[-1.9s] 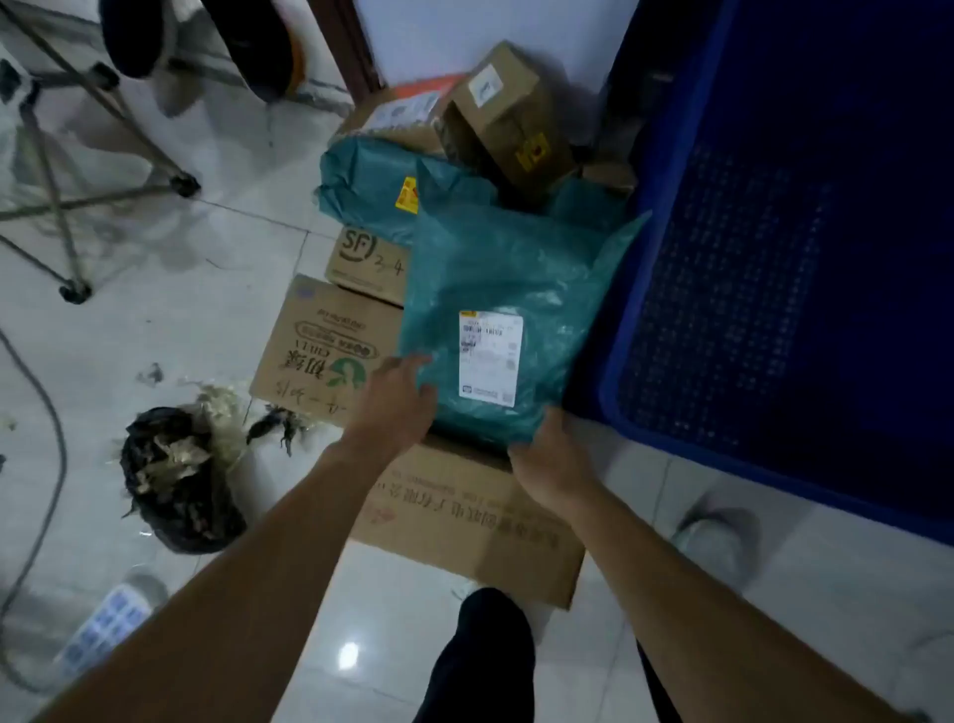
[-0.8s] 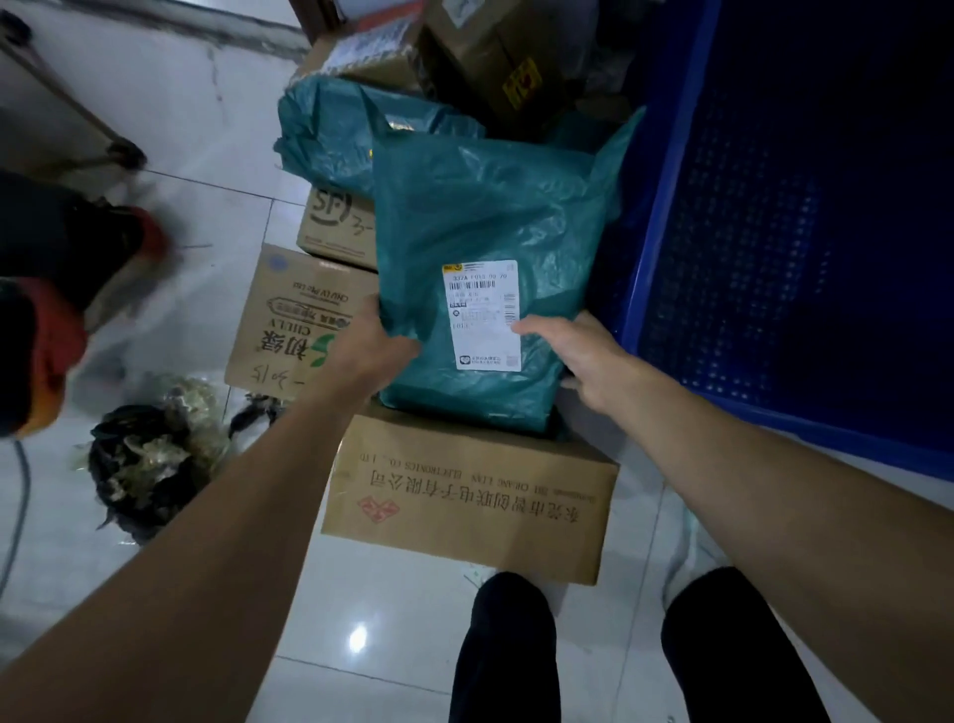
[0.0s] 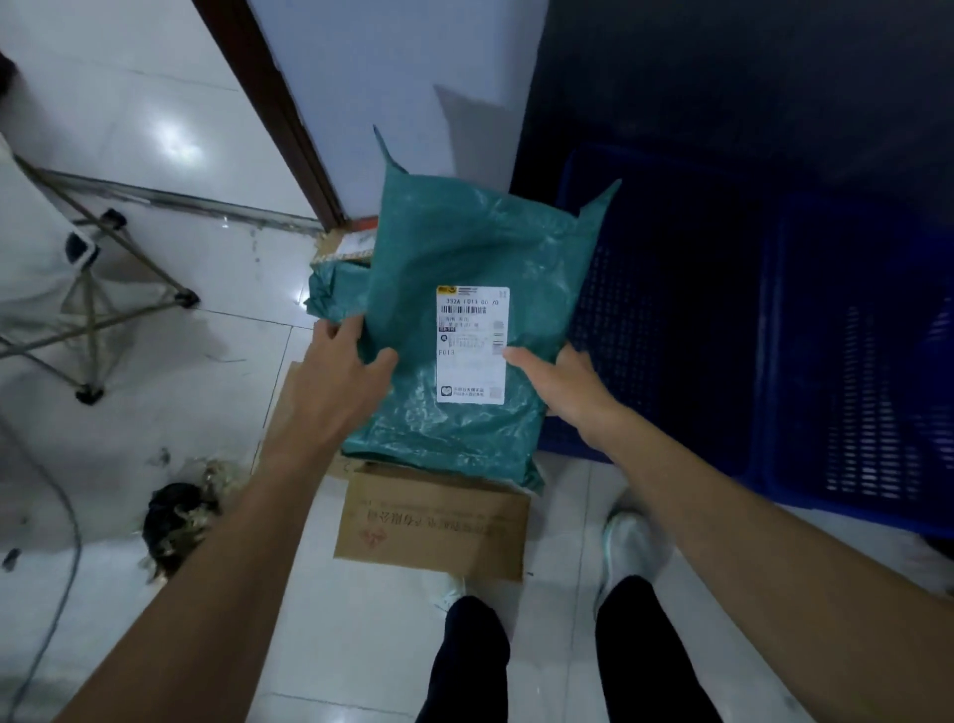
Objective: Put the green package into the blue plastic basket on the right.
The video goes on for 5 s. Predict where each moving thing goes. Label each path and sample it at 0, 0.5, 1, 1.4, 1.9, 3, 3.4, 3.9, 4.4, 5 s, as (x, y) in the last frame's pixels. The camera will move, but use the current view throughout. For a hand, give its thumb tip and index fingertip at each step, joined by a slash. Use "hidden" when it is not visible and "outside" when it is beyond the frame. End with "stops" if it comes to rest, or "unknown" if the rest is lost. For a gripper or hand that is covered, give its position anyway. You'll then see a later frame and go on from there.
large green package with white label: (470, 325) (770, 341) outside outside outside (785, 367) (799, 338) (794, 335) (797, 304) (794, 308)
left hand: (390, 345)/(368, 318) (684, 359)/(634, 308) outside outside outside (784, 394)/(766, 386) (787, 366)/(783, 367) (769, 347)/(749, 350) (764, 326)/(750, 322) (825, 326)/(798, 335)
right hand: (495, 342)/(525, 339) (859, 359)/(804, 354) outside outside outside (800, 349)/(801, 345) (796, 338)/(794, 324) (817, 370)/(807, 373) (811, 332)/(801, 339) (867, 342)/(849, 345)

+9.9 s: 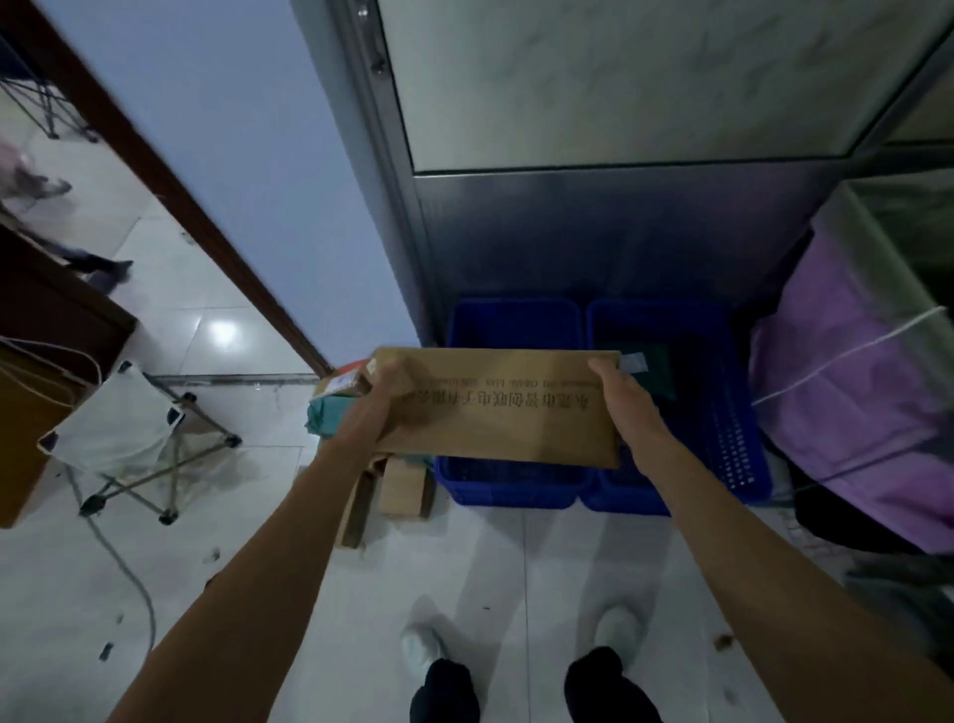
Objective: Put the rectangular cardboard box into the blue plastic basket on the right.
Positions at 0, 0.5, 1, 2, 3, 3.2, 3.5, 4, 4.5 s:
rectangular cardboard box: (496, 405) (636, 364) (630, 328) (688, 381) (655, 425) (650, 436) (646, 434) (644, 434) (639, 429)
left hand: (396, 355)/(382, 382) (577, 332)/(544, 342) (569, 301)/(542, 311) (635, 351)/(613, 360) (630, 414)/(597, 397) (622, 423)/(592, 411) (623, 428)/(597, 416) (619, 464)/(622, 426) (614, 461)/(615, 423)
right hand: (594, 349)/(587, 371) (716, 326)/(740, 333) (712, 293)/(719, 286) (740, 344)/(748, 352) (699, 398)/(718, 405) (686, 406)/(709, 410) (676, 412)/(692, 414) (678, 445)/(704, 444) (677, 441)/(694, 440)

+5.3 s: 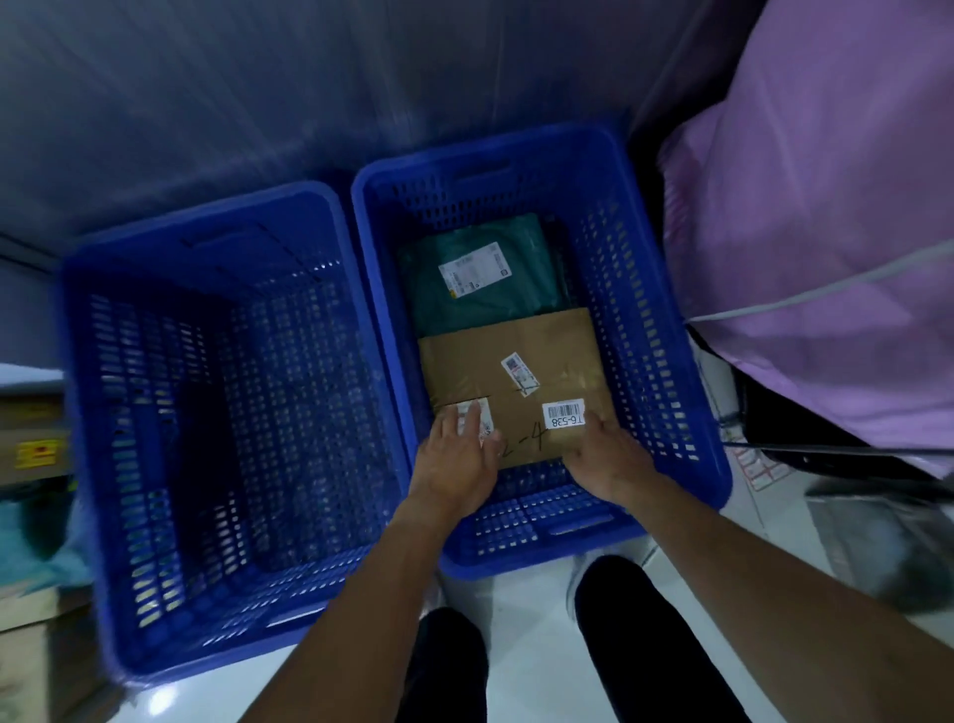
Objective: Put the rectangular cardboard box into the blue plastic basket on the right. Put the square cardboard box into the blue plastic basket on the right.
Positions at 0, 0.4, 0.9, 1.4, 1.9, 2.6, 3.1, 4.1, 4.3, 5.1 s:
square cardboard box with green logo: (45, 671) (45, 671) (45, 671) (45, 671) (45, 671) (45, 671) (52, 669) outside outside outside
left hand: (493, 430)/(470, 401) (381, 577)/(356, 497) outside unknown
right hand: (566, 448)/(589, 409) (538, 539)/(562, 488) outside unknown

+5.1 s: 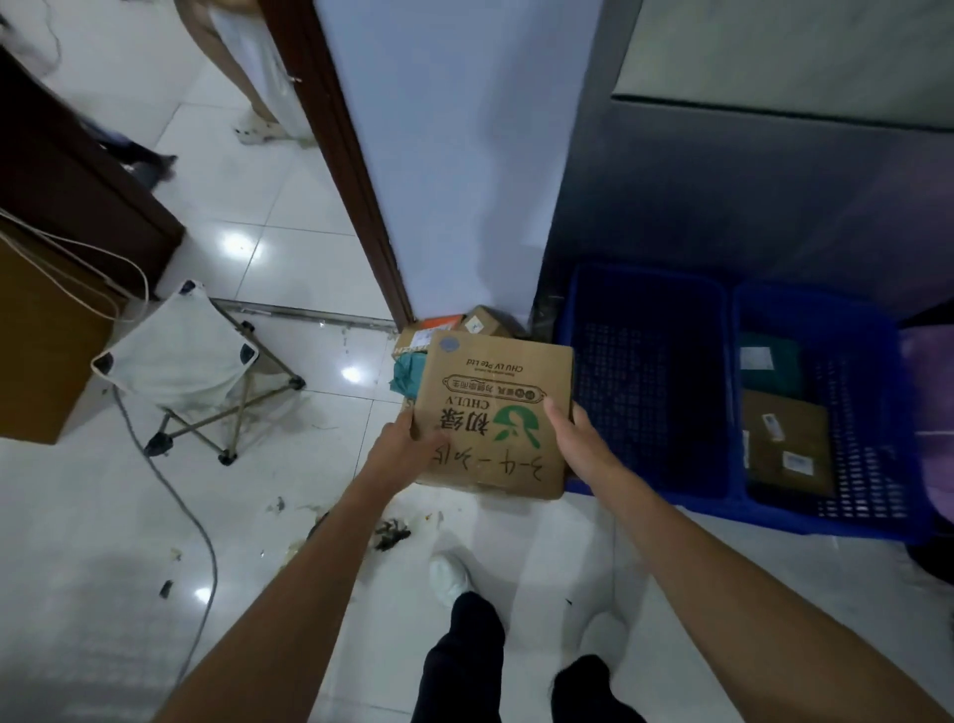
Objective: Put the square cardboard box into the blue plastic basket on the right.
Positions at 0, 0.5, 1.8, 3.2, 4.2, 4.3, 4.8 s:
square cardboard box with green logo: (492, 414) (658, 433) (908, 345) (817, 374) (774, 344) (777, 343) (768, 345)
left hand: (446, 433)/(434, 420) (613, 450)/(595, 436) (867, 298)/(861, 332) (798, 384)/(768, 360) (757, 353)/(730, 344) (754, 355)/(733, 345) (754, 374)/(733, 353)
right hand: (545, 393)/(555, 400) (750, 431)/(731, 424) outside (856, 400)/(855, 392) (806, 366)/(812, 355) (808, 369)/(816, 357) (797, 374)/(805, 362)

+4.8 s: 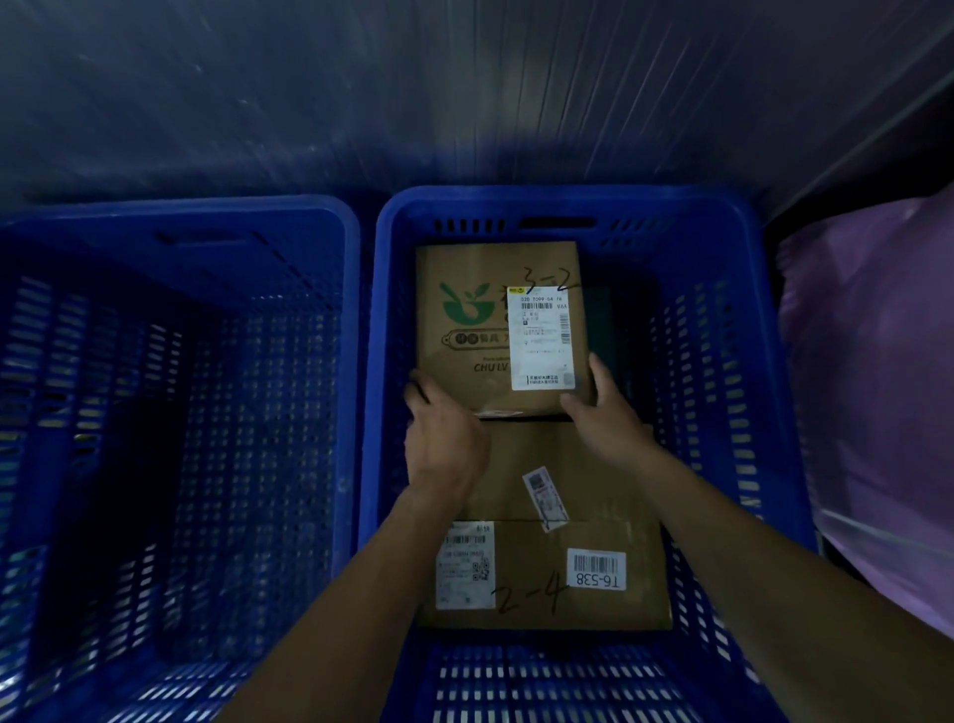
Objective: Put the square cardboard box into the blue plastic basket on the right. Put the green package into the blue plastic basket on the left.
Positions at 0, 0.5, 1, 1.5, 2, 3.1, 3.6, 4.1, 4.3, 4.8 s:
left hand: (459, 412)/(416, 367) (480, 437)/(437, 363) (488, 438)/(456, 359) outside/(60, 684) unknown
right hand: (565, 388)/(592, 349) (566, 399)/(591, 349) (593, 416)/(604, 354) outside/(574, 603) unknown

